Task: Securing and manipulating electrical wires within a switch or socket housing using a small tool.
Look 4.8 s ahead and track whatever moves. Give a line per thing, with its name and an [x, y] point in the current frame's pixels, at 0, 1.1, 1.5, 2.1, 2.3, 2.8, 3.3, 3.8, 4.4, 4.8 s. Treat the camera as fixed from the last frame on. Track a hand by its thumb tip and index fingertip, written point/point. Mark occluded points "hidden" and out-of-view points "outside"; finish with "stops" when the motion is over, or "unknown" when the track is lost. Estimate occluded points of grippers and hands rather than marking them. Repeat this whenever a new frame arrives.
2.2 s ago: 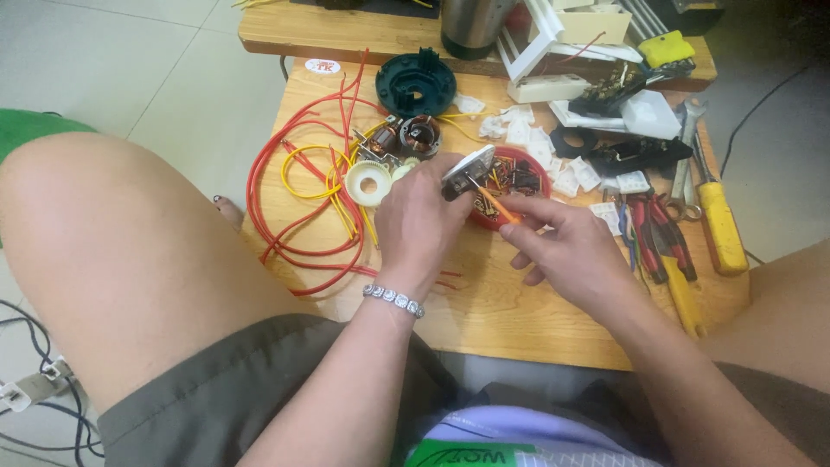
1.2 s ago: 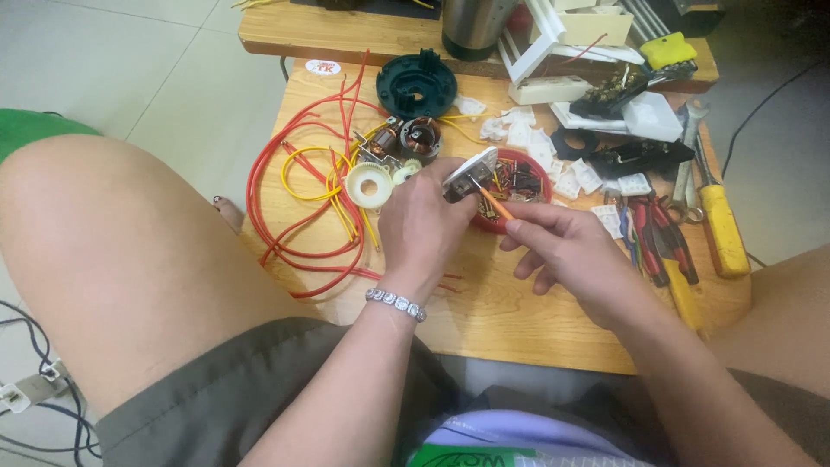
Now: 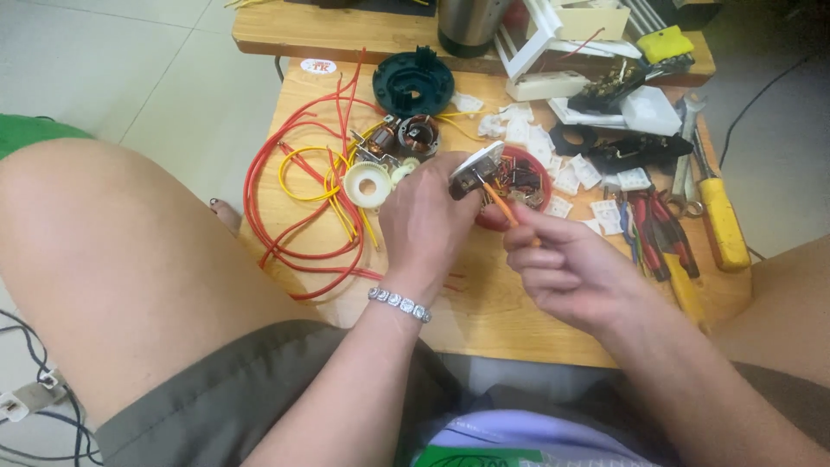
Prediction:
white electrical socket plate: [476, 170] [476, 168] [477, 163] [475, 162] [475, 163] [458, 162] [458, 151] [465, 149] [474, 149] [471, 153]
orange tester screwdriver: [503, 208] [503, 199] [510, 205] [512, 215] [498, 196] [516, 175] [501, 185] [506, 180] [515, 193] [514, 197]
left hand: [470, 195]/[465, 163] [475, 192]/[468, 163] [480, 187]/[468, 154] [475, 185]/[463, 155] [477, 188]/[463, 156] [471, 167]/[446, 152] [474, 176]/[454, 152] [479, 179]/[461, 141] [485, 181]/[471, 144] [484, 184]/[468, 150]
right hand: [518, 208]/[502, 212] [509, 221]/[500, 198] [535, 204]/[529, 210] [517, 195]/[503, 210] [508, 210]/[505, 212] [525, 186]/[515, 182] [510, 210]/[507, 180] [519, 204]/[515, 177] [535, 195]/[524, 200] [530, 195]/[502, 188]

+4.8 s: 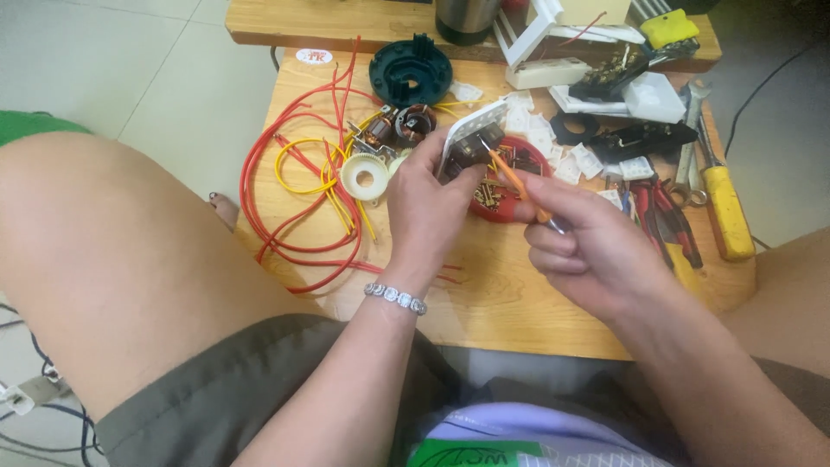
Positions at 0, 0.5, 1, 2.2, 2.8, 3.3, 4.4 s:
white electrical socket plate: [472, 139] [444, 141] [459, 137] [473, 140] [478, 145] [483, 146] [477, 156]
orange tester screwdriver: [516, 184] [519, 160] [506, 161] [519, 184] [513, 181] [522, 190] [514, 187]
left hand: [485, 171]/[468, 136] [454, 147]/[438, 122] [474, 160]/[449, 113] [485, 168]/[479, 115] [489, 174]/[483, 123] [495, 175]/[489, 123] [489, 177]/[482, 131]
right hand: [533, 181]/[503, 174] [534, 180]/[517, 157] [519, 181]/[509, 150] [537, 181]/[509, 171] [524, 183]/[507, 198] [535, 179]/[510, 200] [528, 190]/[510, 186]

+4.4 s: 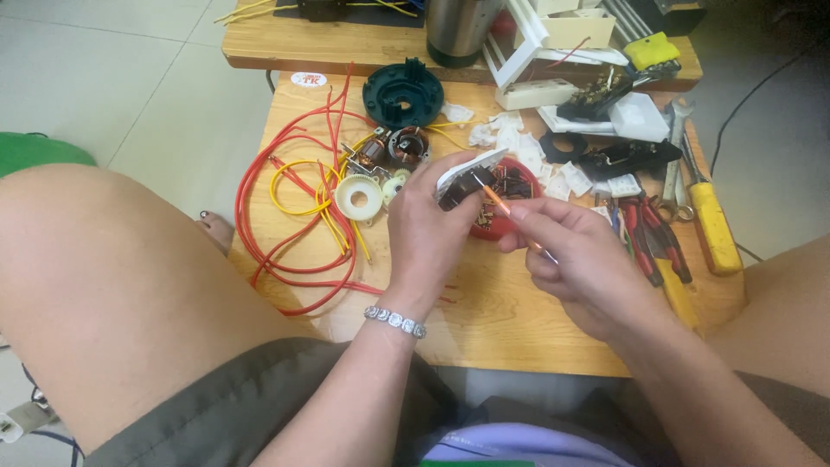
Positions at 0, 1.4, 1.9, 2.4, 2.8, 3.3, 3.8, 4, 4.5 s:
white electrical socket plate: [468, 179] [458, 180] [465, 173] [468, 172] [453, 194] [413, 200] [450, 243] [476, 247] [480, 234]
orange tester screwdriver: [504, 209] [502, 205] [499, 205] [497, 204] [520, 186] [506, 213] [534, 203] [532, 199] [540, 205]
left hand: [480, 199]/[473, 156] [475, 192]/[438, 169] [480, 198]/[452, 156] [483, 198]/[457, 159] [439, 162]/[439, 172] [412, 177]/[393, 174] [458, 221]/[445, 214] [480, 224]/[465, 216] [493, 259]/[474, 194]
right hand: [518, 212]/[501, 207] [513, 225]/[503, 191] [517, 227]/[503, 199] [511, 220]/[504, 196] [513, 210]/[517, 188] [487, 239]/[492, 226] [511, 215]/[518, 198] [508, 210]/[508, 213] [524, 217]/[524, 213]

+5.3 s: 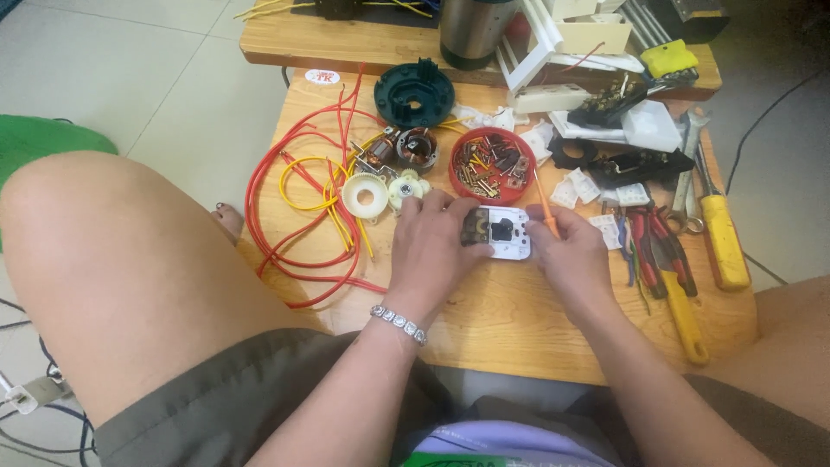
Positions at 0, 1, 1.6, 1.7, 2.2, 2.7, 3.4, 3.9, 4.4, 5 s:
white electrical socket plate: [490, 231] [486, 233] [497, 263] stops
orange tester screwdriver: [547, 211] [532, 224] [572, 208] [573, 203] [615, 114] [627, 72] [697, 151] [591, 262] [582, 259] [610, 227]
short red wire: [582, 60] [582, 60] [582, 60] [582, 60] [582, 60] [563, 75] [597, 131] [532, 212] [508, 211] [529, 243]
left hand: [488, 255]/[475, 208] [478, 250]/[473, 203] [489, 230]/[481, 191] [493, 228]/[489, 192] [509, 194]/[513, 165] [500, 176]/[506, 159] [499, 181]/[507, 164] [512, 206]/[520, 192] [494, 207]/[485, 185] [515, 248]/[524, 248]
right hand: [533, 228]/[531, 215] [547, 240]/[543, 234] [546, 225]/[540, 222] [542, 218]/[537, 217] [572, 125]/[579, 112] [584, 74]/[595, 65] [658, 133]/[651, 123] [575, 220]/[567, 214] [561, 228]/[553, 222] [570, 221]/[571, 221]

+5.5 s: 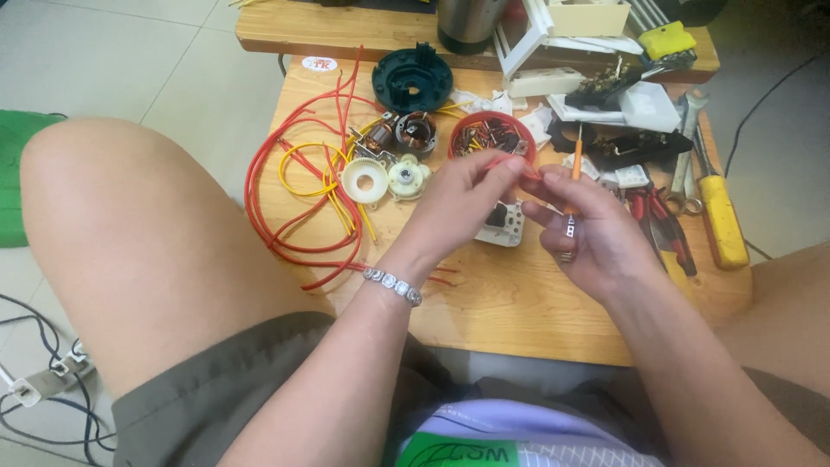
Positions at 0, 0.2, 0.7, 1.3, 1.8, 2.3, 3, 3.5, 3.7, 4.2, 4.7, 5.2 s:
orange tester screwdriver: [575, 184] [580, 174] [590, 162] [601, 161] [601, 174] [602, 172] [604, 164] [601, 163] [597, 164] [587, 165] [592, 160] [587, 164]
short red wire: [525, 171] [512, 163] [497, 151] [511, 161] [533, 172] [519, 184] [496, 177] [495, 176] [491, 176] [490, 173] [483, 174] [480, 184]
left hand: [518, 162]/[530, 172] [499, 157]/[510, 164] [483, 148]/[500, 152] [503, 154]/[519, 160] [517, 177]/[533, 168] [513, 195]/[529, 188] [513, 187]/[517, 184] [512, 182]/[519, 180] [507, 186]/[511, 182] stops
right hand: [548, 178]/[548, 172] [548, 173]/[550, 167] [544, 170]/[558, 153] [559, 164]/[564, 148] [582, 153]/[571, 162] [585, 148]/[573, 153] [569, 156]/[567, 151] [566, 154]/[564, 152] [556, 164]/[560, 156] [548, 169]/[554, 167] [548, 169]/[555, 156] [550, 170]/[552, 169]

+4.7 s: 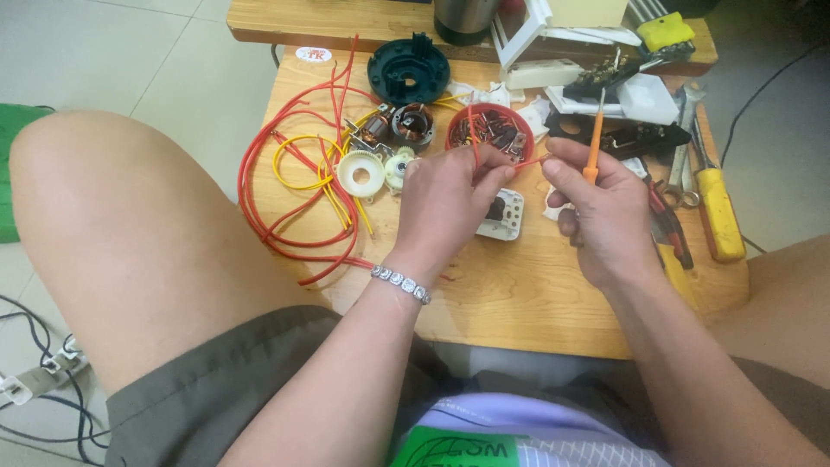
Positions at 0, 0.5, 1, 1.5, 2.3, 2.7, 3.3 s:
orange tester screwdriver: [593, 153] [587, 157] [571, 163] stops
short red wire: [482, 167] [480, 178] [480, 182] [475, 181] [474, 182] [482, 184] [486, 179]
left hand: [503, 175]/[507, 171] [505, 177]/[508, 173] [501, 180]/[506, 177] [496, 179]/[498, 177] [499, 175]/[500, 178] [506, 188]/[505, 191] [497, 183]/[497, 186]
right hand: [548, 163]/[554, 149] [550, 163]/[551, 162] [546, 172]/[542, 179] [537, 177]/[541, 166] stops

